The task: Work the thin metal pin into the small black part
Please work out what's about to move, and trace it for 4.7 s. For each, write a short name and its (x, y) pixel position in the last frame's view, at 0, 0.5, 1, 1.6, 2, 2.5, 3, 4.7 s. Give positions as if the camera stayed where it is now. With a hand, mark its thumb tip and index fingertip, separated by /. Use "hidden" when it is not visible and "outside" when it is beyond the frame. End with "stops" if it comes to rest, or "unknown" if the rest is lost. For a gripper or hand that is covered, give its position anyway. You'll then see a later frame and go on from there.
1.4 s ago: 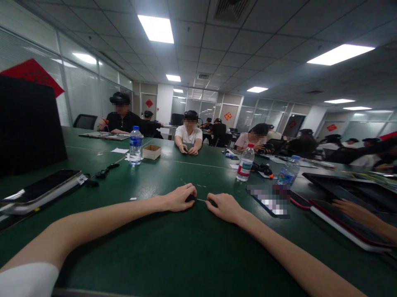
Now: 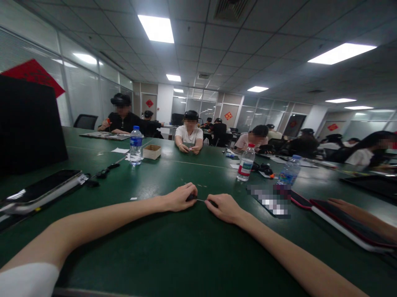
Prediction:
thin metal pin tool with black handle: (208, 202) (208, 200) (209, 200) (209, 201) (209, 201) (225, 184) (265, 192) (263, 190)
right hand: (225, 200)/(228, 203) (225, 198)/(229, 202) (226, 199)/(228, 203) (226, 199)/(229, 204) (226, 200)/(228, 203) (243, 184)/(248, 188) (274, 194)/(284, 196) (274, 195)/(281, 193)

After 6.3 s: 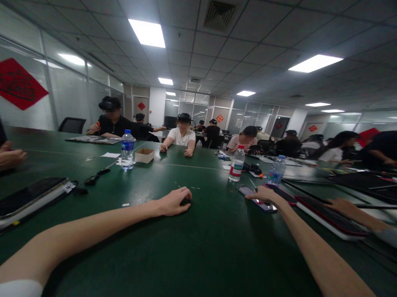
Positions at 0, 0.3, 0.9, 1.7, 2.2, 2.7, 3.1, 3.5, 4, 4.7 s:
thin metal pin tool with black handle: (256, 190) (250, 183) (207, 201) (204, 205) (205, 205) (204, 205) (204, 205) (203, 206) stops
right hand: (265, 193)/(275, 192) (259, 183)/(267, 184) (225, 197)/(230, 201) (223, 202)/(228, 206) (223, 203)/(225, 208) (223, 203)/(225, 207) (223, 203)/(226, 208) (220, 204)/(225, 211) (221, 204)/(226, 211) (219, 203)/(223, 213)

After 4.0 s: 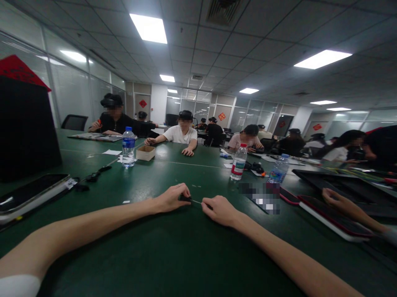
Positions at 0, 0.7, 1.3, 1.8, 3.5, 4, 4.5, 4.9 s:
left hand: (210, 200)/(206, 195) (208, 198)/(205, 194) (212, 205)/(210, 198) (214, 210)/(214, 201) unknown
right hand: (221, 202)/(226, 209) (219, 201)/(223, 211) (216, 207)/(221, 212) (216, 208)/(215, 204) stops

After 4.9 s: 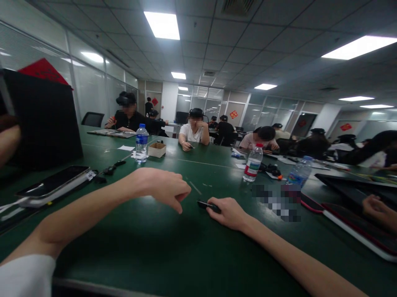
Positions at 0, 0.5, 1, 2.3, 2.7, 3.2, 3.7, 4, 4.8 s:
left hand: (199, 208)/(197, 199) (215, 197)/(216, 189) (222, 203)/(221, 198) stops
right hand: (228, 207)/(227, 203) (230, 200)/(230, 198) (228, 203)/(227, 199) (230, 200)/(237, 206) stops

